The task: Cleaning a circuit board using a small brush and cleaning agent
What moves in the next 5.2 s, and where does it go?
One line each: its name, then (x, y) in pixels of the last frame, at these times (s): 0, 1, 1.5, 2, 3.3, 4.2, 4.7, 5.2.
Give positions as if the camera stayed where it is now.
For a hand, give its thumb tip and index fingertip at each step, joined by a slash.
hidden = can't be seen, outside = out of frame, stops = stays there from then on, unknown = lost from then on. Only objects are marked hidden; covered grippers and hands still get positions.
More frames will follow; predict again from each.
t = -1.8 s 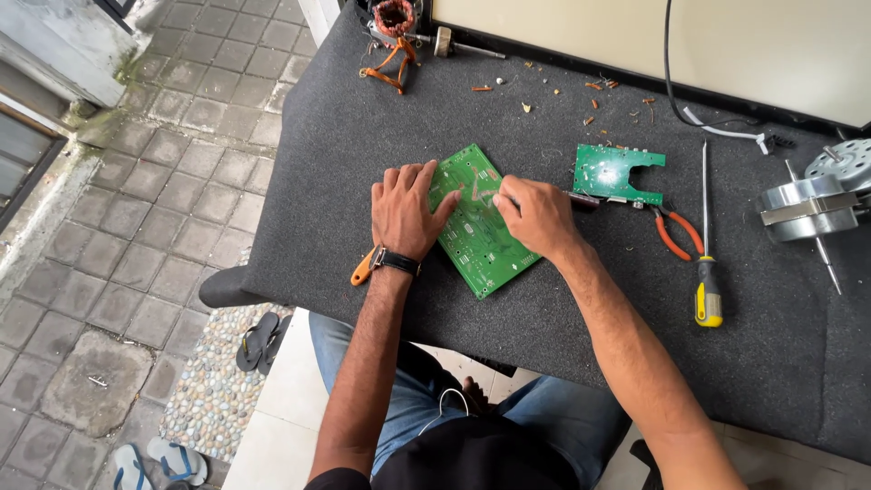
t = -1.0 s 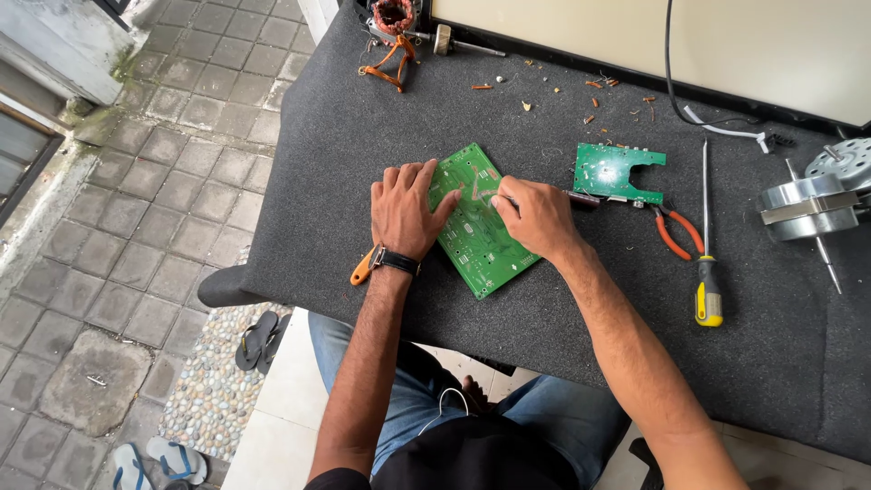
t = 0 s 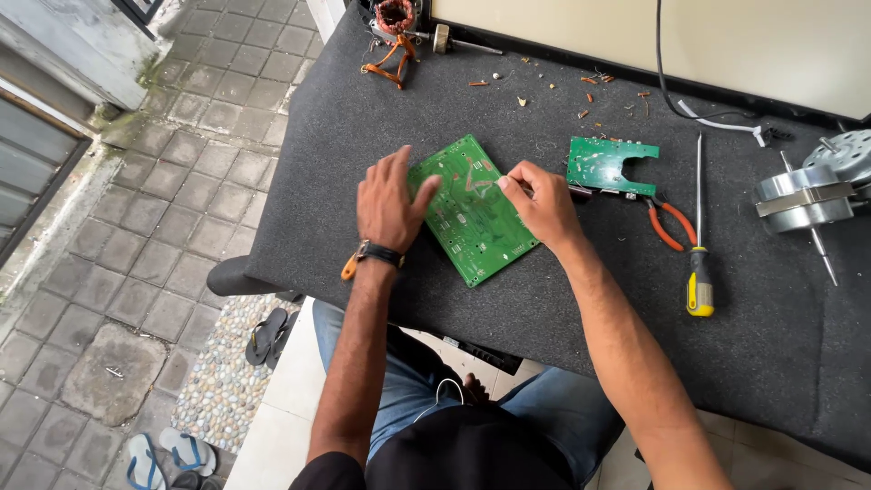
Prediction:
orange-handled brush: (352, 264) (469, 205) (429, 220) (434, 239) (342, 224) stops
left hand: (438, 178)/(407, 149) (479, 207)/(466, 194) (469, 223)/(463, 197) (477, 247)/(460, 249) (439, 178)/(419, 167) stops

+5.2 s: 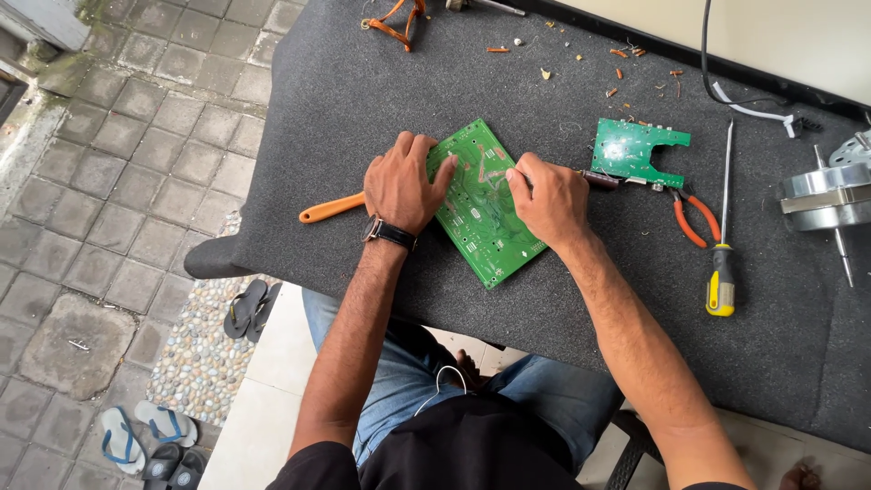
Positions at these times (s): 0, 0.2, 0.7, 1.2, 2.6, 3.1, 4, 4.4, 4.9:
small metal scraper blade: (509, 173) (509, 172) (509, 172) (508, 173) (538, 153) (541, 151) (536, 172) (533, 168) (538, 158)
right hand: (512, 173)/(523, 181) (513, 171)/(524, 179) (511, 172)/(523, 180) (510, 173)/(522, 181) (542, 156)/(533, 153) (536, 173)/(528, 141) (521, 160)/(515, 154) (511, 177)/(519, 159) (530, 157)/(526, 149)

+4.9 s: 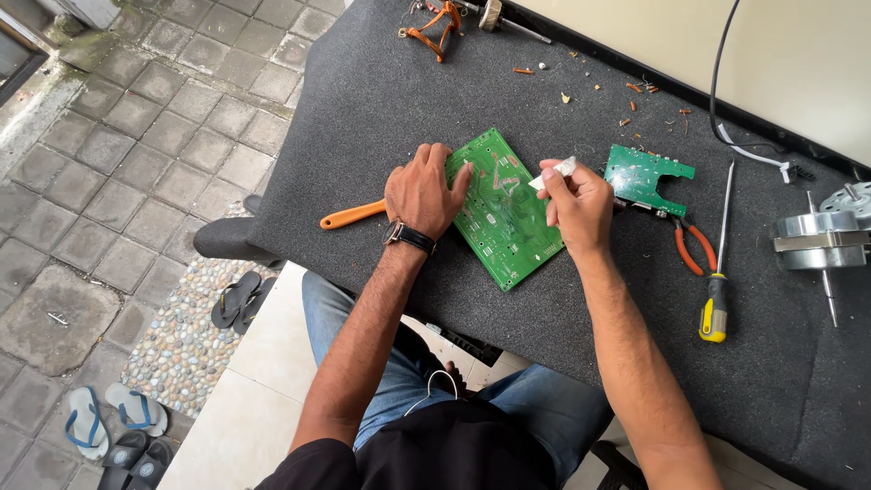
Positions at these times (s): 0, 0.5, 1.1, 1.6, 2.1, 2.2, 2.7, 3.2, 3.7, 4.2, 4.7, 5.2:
small metal scraper blade: (554, 173) (539, 175) (555, 175) (531, 167) (526, 167) (525, 168) stops
left hand: (472, 167)/(447, 159) (472, 169)/(447, 160) (458, 177)/(433, 179) stops
right hand: (547, 171)/(543, 164) (531, 174)/(541, 187) (548, 171)/(543, 188) (523, 158)/(524, 180) (516, 164)/(528, 184) (517, 165)/(528, 184) (514, 169)/(527, 182) stops

